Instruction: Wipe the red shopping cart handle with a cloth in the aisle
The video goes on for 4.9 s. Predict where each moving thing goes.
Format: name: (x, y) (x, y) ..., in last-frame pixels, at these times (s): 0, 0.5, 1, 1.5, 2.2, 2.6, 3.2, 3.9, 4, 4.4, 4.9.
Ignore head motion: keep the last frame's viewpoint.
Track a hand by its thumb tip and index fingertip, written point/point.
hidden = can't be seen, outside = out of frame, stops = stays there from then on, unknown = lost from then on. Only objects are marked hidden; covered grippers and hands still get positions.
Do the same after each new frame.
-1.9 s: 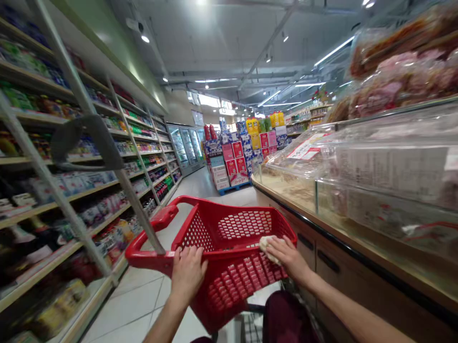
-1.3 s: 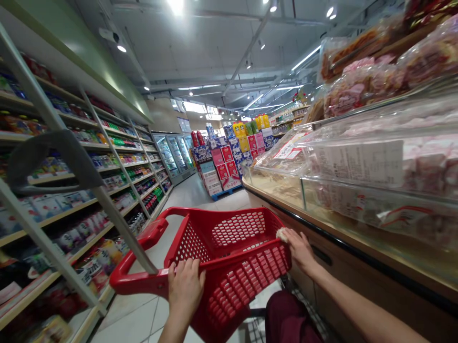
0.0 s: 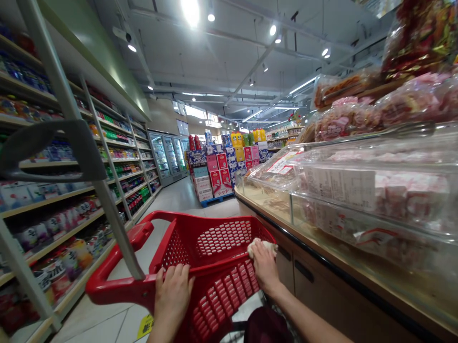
white cloth: (259, 249) (240, 254) (259, 247) (252, 243) (257, 248) (246, 248) (243, 253) (227, 257) (235, 256) (229, 257) (240, 251)
left hand: (190, 276)/(190, 269) (191, 277)/(191, 268) (193, 276)/(193, 267) (192, 277)/(191, 269) (191, 277)/(191, 269) (191, 279)/(196, 265) (206, 289)/(209, 263) (208, 294)/(210, 265) stops
right hand: (260, 257)/(251, 245) (249, 267)/(240, 251) (257, 257)/(253, 245) (256, 233)/(257, 236) (262, 255)/(252, 244) (253, 258)/(244, 244) (249, 262)/(239, 247) (232, 270)/(224, 257) (248, 264)/(236, 254) (245, 268)/(233, 254) (252, 263)/(241, 251)

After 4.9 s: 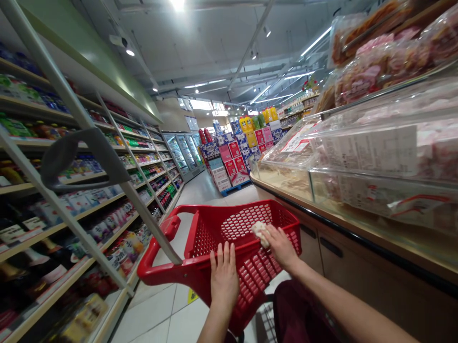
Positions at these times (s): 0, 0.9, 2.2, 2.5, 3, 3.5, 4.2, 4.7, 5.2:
red shopping cart: (230, 250) hidden (238, 253) (238, 250) (240, 250) (241, 249) (241, 249) (241, 249) (236, 253)
white cloth: (260, 232) (256, 233) (163, 223) (158, 212) (157, 209) (175, 224) (169, 219) (174, 221) (216, 251)
right hand: (274, 243)/(261, 232) (258, 245)/(253, 232) (266, 252)/(257, 240) (264, 251)/(255, 243) (264, 252)/(255, 245) (265, 253)/(256, 246) (264, 254)/(255, 245) stops

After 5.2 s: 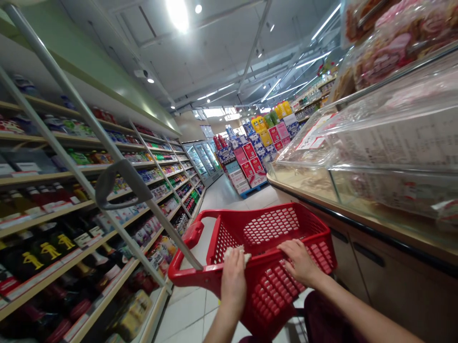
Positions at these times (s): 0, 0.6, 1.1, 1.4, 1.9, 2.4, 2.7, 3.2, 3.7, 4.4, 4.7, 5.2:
red shopping cart: (256, 257) (255, 261) (263, 255) (268, 255) (270, 255) (273, 254) (259, 256) (255, 257) stops
white cloth: (236, 254) (258, 253) (259, 260) (274, 255) (285, 249) (297, 247) (266, 257) (275, 251) (301, 237) (282, 241) (289, 237) (277, 243)
left hand: (237, 259)/(242, 246) (251, 260)/(254, 244) (137, 223)/(162, 207) unknown
right hand: (289, 261)/(277, 249) (273, 256)/(263, 240) (265, 262)/(259, 258) (277, 256)/(270, 250) (283, 249)/(281, 245) (293, 246)/(289, 244) (276, 256)/(267, 252) (278, 254)/(274, 249) (308, 241)/(299, 233) (301, 248)/(289, 238) (302, 247)/(292, 237) (298, 252)/(285, 241)

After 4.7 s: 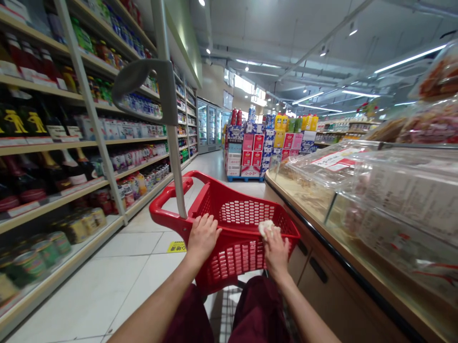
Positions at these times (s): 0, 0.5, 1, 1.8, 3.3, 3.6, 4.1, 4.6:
white cloth: (266, 229) (254, 228) (241, 225) (219, 238) (266, 254) (280, 251) (288, 250) (230, 224)
left hand: (220, 228)/(218, 222) (217, 229)/(219, 220) (203, 238)/(211, 220) (190, 249)/(197, 229) (224, 243)/(230, 226) (224, 244)/(230, 226) (220, 241)/(229, 224) (185, 222)/(183, 213)
right hand: (273, 241)/(268, 230) (268, 243)/(261, 230) (251, 241)/(245, 227) (220, 246)/(214, 240) (270, 260)/(265, 254) (284, 257)/(278, 250) (293, 255)/(289, 250) (240, 234)/(232, 221)

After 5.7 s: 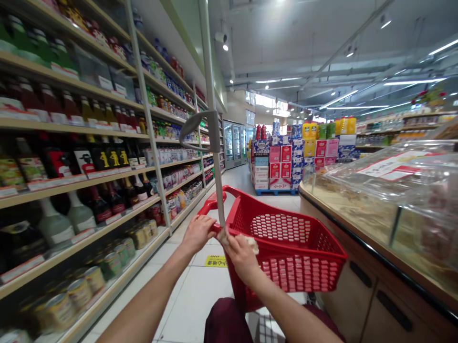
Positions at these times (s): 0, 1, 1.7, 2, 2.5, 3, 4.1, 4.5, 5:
red shopping cart: (272, 246) (256, 235) (253, 231) (255, 234) (260, 230) (259, 234) (260, 233) (259, 230) (257, 230)
white cloth: (245, 244) (246, 175) (254, 205) (280, 219) (267, 213) (246, 212) (279, 218) (282, 220) (284, 220)
left hand: (214, 232)/(217, 224) (233, 238)/(235, 231) (243, 225)/(241, 225) (246, 223)/(243, 214) (264, 222)/(264, 208) (246, 215)/(244, 209) (277, 222)/(278, 215) (273, 221)/(273, 213) (280, 227)/(282, 221)
right hand: (231, 254)/(223, 247) (241, 190)/(228, 183) (263, 212)/(253, 204) (288, 220)/(279, 216) (274, 206)/(265, 200) (283, 214)/(279, 208) (288, 221)/(284, 208) (292, 218)/(290, 203) (299, 219)/(296, 206)

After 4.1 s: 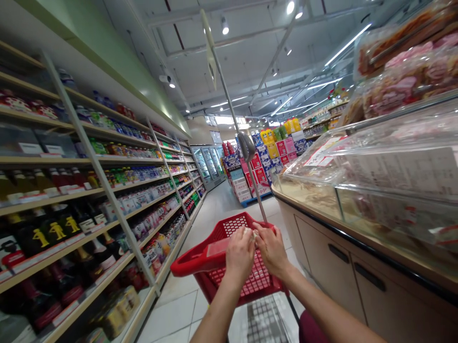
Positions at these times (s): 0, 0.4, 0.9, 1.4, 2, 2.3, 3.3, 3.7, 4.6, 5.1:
white cloth: (250, 234) (254, 235) (255, 235) (247, 236) (209, 240) (224, 237) (205, 246) (191, 252) (216, 241) (249, 230)
left hand: (249, 240)/(249, 232) (245, 241)/(245, 232) (253, 244)/(254, 236) (241, 240)/(244, 236) (217, 241)/(220, 238) (223, 242)/(226, 237) (210, 249)/(211, 243) (201, 253)/(202, 247) (222, 242)/(224, 238) (244, 240)/(247, 232)
right hand: (257, 236)/(252, 223) (258, 232)/(254, 216) (266, 229)/(262, 216) (262, 231)/(256, 219) (258, 235)/(252, 222) (259, 237)/(253, 224) (258, 238)/(253, 228) (261, 236)/(256, 225) (262, 239)/(257, 225) (261, 242)/(256, 225)

